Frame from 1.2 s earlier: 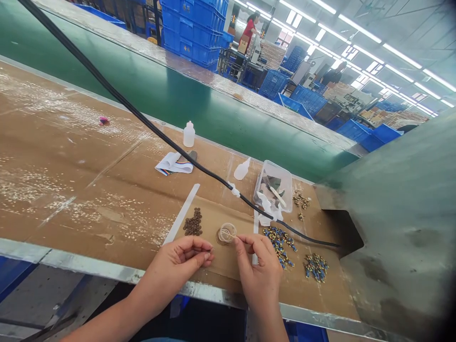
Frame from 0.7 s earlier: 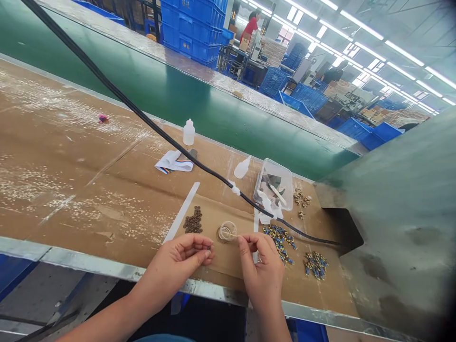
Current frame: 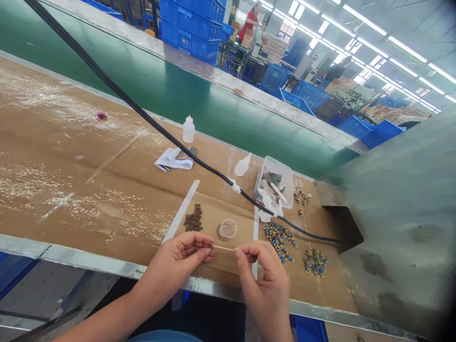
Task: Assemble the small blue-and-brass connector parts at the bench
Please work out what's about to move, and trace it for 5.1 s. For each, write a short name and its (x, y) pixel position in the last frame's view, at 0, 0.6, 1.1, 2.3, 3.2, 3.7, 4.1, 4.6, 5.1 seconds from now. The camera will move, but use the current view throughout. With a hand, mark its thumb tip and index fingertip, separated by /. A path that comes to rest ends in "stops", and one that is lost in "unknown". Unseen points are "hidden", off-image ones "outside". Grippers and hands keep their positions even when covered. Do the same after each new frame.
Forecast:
thin wooden toothpick: (224, 249) (222, 250) (222, 249) (230, 246) (234, 241) (222, 248) (227, 246) (235, 231) (232, 232)
right hand: (241, 254)/(238, 260) (237, 254)/(234, 261) (237, 255)/(233, 259) (247, 250)/(244, 257) (250, 243)/(249, 248) (237, 249)/(235, 253) (245, 248)/(242, 252) (244, 236)/(240, 236) (239, 236)/(236, 237)

